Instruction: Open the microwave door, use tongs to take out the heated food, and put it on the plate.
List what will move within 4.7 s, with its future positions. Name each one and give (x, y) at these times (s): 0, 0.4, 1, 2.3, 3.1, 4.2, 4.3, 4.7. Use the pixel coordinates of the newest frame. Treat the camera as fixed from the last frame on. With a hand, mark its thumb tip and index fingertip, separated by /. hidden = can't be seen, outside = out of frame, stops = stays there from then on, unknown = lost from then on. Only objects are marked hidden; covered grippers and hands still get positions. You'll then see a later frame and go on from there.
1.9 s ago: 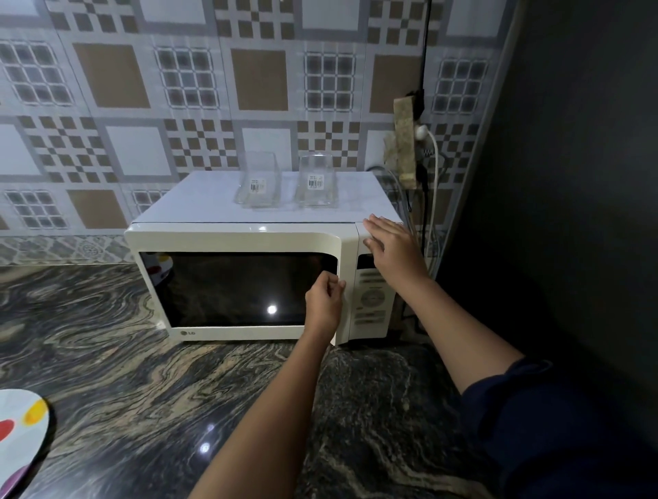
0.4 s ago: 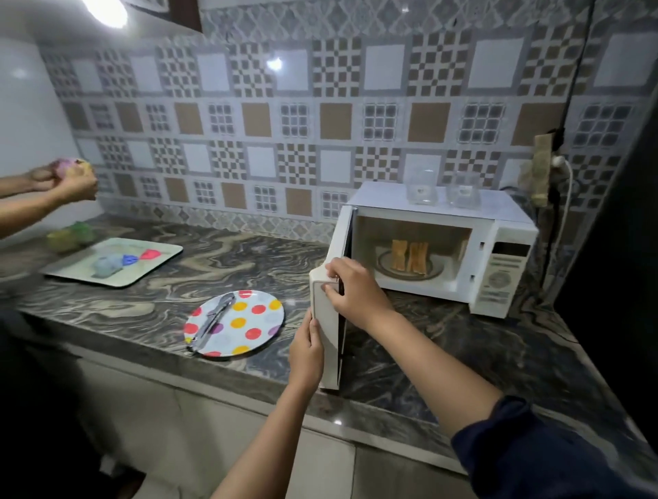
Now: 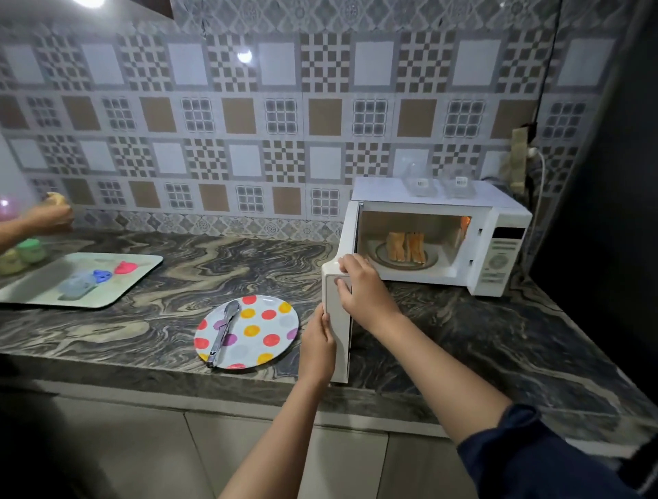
white microwave door with dark window: (342, 283) (328, 287) (329, 277) stops
polka dot plate: (247, 331) (247, 331) (247, 331) (234, 340) (195, 396) (462, 426) (470, 404) (454, 343)
left hand: (326, 311)/(338, 303) (301, 306)/(314, 312) (200, 323)/(209, 335) (178, 324)/(173, 316) (104, 401)/(91, 385) (406, 417)/(387, 401) (415, 390)/(398, 378) (414, 323)/(404, 315)
right hand: (341, 278)/(342, 277) (318, 272)/(315, 274) (242, 305)/(241, 297) (275, 316)/(274, 306) (255, 361)/(255, 345) (538, 402)/(529, 384) (540, 384)/(534, 368) (508, 331)/(508, 325)

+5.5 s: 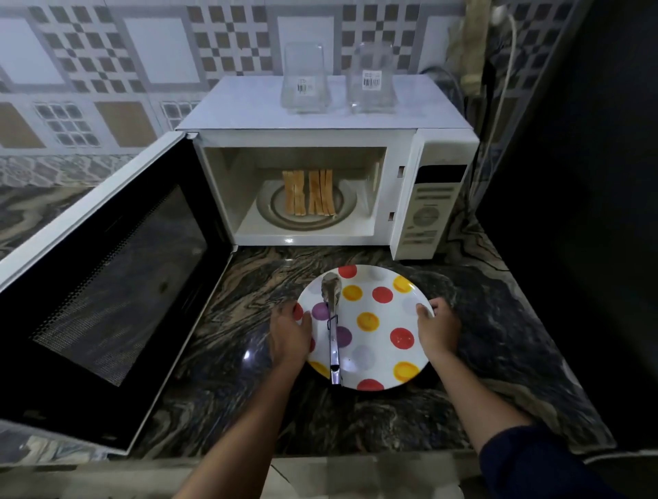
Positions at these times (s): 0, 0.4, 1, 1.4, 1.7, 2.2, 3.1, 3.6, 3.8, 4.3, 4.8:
metal tongs: (333, 327) (333, 327) (344, 329) (348, 324) (334, 300) (318, 273) (317, 210) (308, 200) (306, 203) (308, 201) (335, 217)
stack of bread slices: (294, 192) (294, 192) (294, 192) (294, 192) (294, 192) (294, 192) (294, 192) (294, 192) (294, 192) (293, 189) (318, 208)
left hand: (306, 312)/(295, 302) (308, 313)/(297, 302) (306, 321)/(303, 313) (300, 293)/(303, 310) (301, 260)/(305, 269) (277, 250)/(283, 250) (272, 305)/(264, 281) (275, 300)/(265, 272) (275, 300)/(265, 272) (275, 300)/(265, 273) (270, 314)/(262, 289)
right hand: (421, 304)/(423, 311) (425, 310)/(425, 308) (324, 313)/(339, 316) (329, 319)/(342, 323) (319, 313)/(324, 306) (329, 315)/(342, 316) (302, 227)/(330, 216) (303, 200)/(317, 190) (299, 203)/(314, 200) (311, 199)/(308, 209) (321, 235)/(338, 237)

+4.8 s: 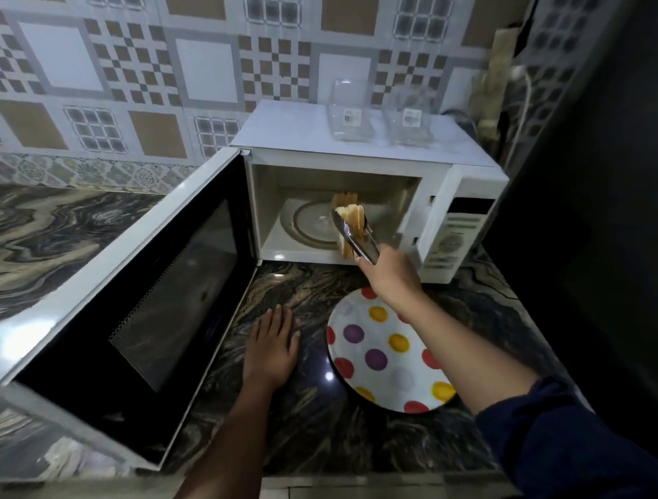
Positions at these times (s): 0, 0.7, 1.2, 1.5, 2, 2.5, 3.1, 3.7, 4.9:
metal tongs: (358, 239) (450, 347) (450, 348) (458, 343) (373, 256) (346, 217) (341, 216) (346, 228) (421, 349)
stack of bread slices: (351, 228) (439, 333) stops
stack of bread slices: (345, 200) (345, 200) (345, 200) (345, 200) (345, 200) (345, 200) (343, 211) (345, 227) (410, 335)
left hand: (297, 329)/(289, 304) (314, 409)/(300, 374) (315, 414)/(301, 379) (318, 415)/(303, 380) (317, 363)/(307, 334) (314, 326)/(305, 299) (314, 327)/(304, 298) (314, 327)/(304, 298) (321, 387)/(307, 356)
right hand: (359, 254)/(372, 258) (455, 371)/(472, 373) (449, 374)/(478, 372) (454, 372)/(487, 365) (372, 282)/(403, 270) (340, 232)/(355, 240) (350, 228)/(356, 227) (348, 240)/(359, 246) (423, 372)/(439, 367)

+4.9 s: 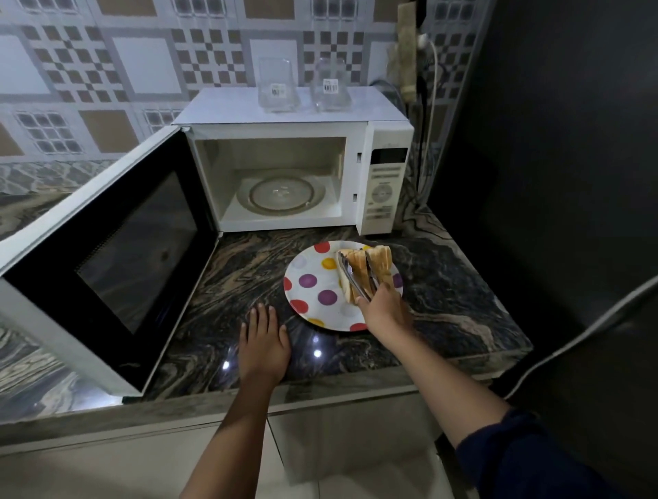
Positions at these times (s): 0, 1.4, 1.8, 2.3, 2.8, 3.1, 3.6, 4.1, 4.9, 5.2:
metal tongs: (359, 278) (348, 229) (323, 231) (313, 236) (334, 245) (320, 260) (329, 287) (323, 290) stops
left hand: (280, 323)/(267, 301) (306, 201)/(326, 209) (276, 220)/(279, 226) (266, 217)/(275, 218) (298, 208)/(309, 211) (281, 227)/(290, 230) (271, 288)/(262, 275) (271, 288)/(260, 274) (272, 295)/(261, 278) (272, 296)/(261, 280)
right hand: (361, 295)/(375, 292) (357, 249)/(353, 252) (382, 254)/(381, 250) (363, 268)/(359, 264) (327, 256)/(324, 244) (312, 266)/(311, 262) (306, 277)/(319, 271) (312, 271)/(318, 269) (316, 257)/(320, 251) (375, 221)/(372, 219)

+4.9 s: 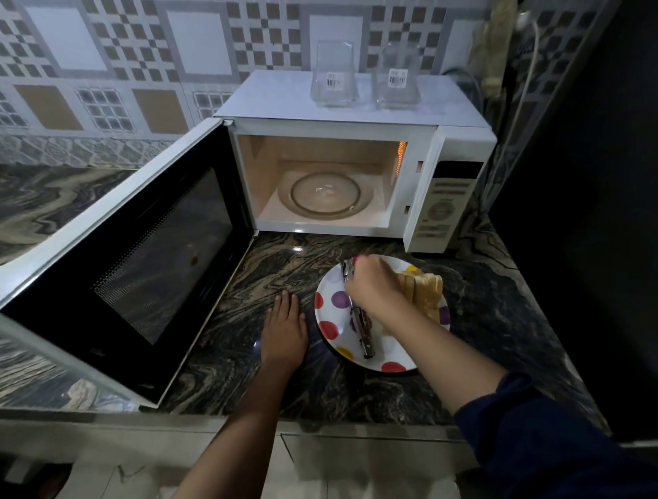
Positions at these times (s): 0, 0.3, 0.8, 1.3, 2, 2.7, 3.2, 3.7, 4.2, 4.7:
polka dot plate: (381, 314) (381, 314) (382, 312) (382, 319) (375, 315) (336, 377) outside outside outside outside
left hand: (300, 311)/(291, 289) (300, 312)/(291, 291) (315, 299)/(316, 296) (319, 302)/(314, 302) (312, 294)/(312, 283) (244, 378)/(240, 356) outside outside outside outside
right hand: (353, 279)/(359, 271) (428, 246)/(425, 244) (448, 307)/(442, 307) (446, 308)/(442, 304) (439, 300)/(437, 283) (401, 326)/(389, 307) (285, 461)/(269, 437) outside outside (47, 301)/(58, 295)

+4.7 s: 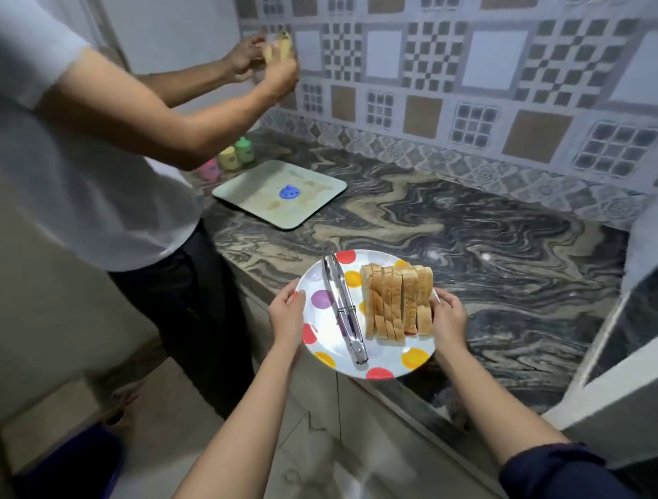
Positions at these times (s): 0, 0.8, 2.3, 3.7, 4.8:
white microwave door with dark window: (617, 370) (617, 370) (617, 370) outside outside
polka dot plate: (366, 314) (426, 329) (433, 321) (418, 295) (418, 295)
left hand: (302, 297)/(304, 283) (368, 284)/(377, 275) (363, 310)/(372, 292) outside outside
right hand: (431, 295)/(432, 292) (495, 325)/(494, 327) (480, 357)/(480, 348) outside outside

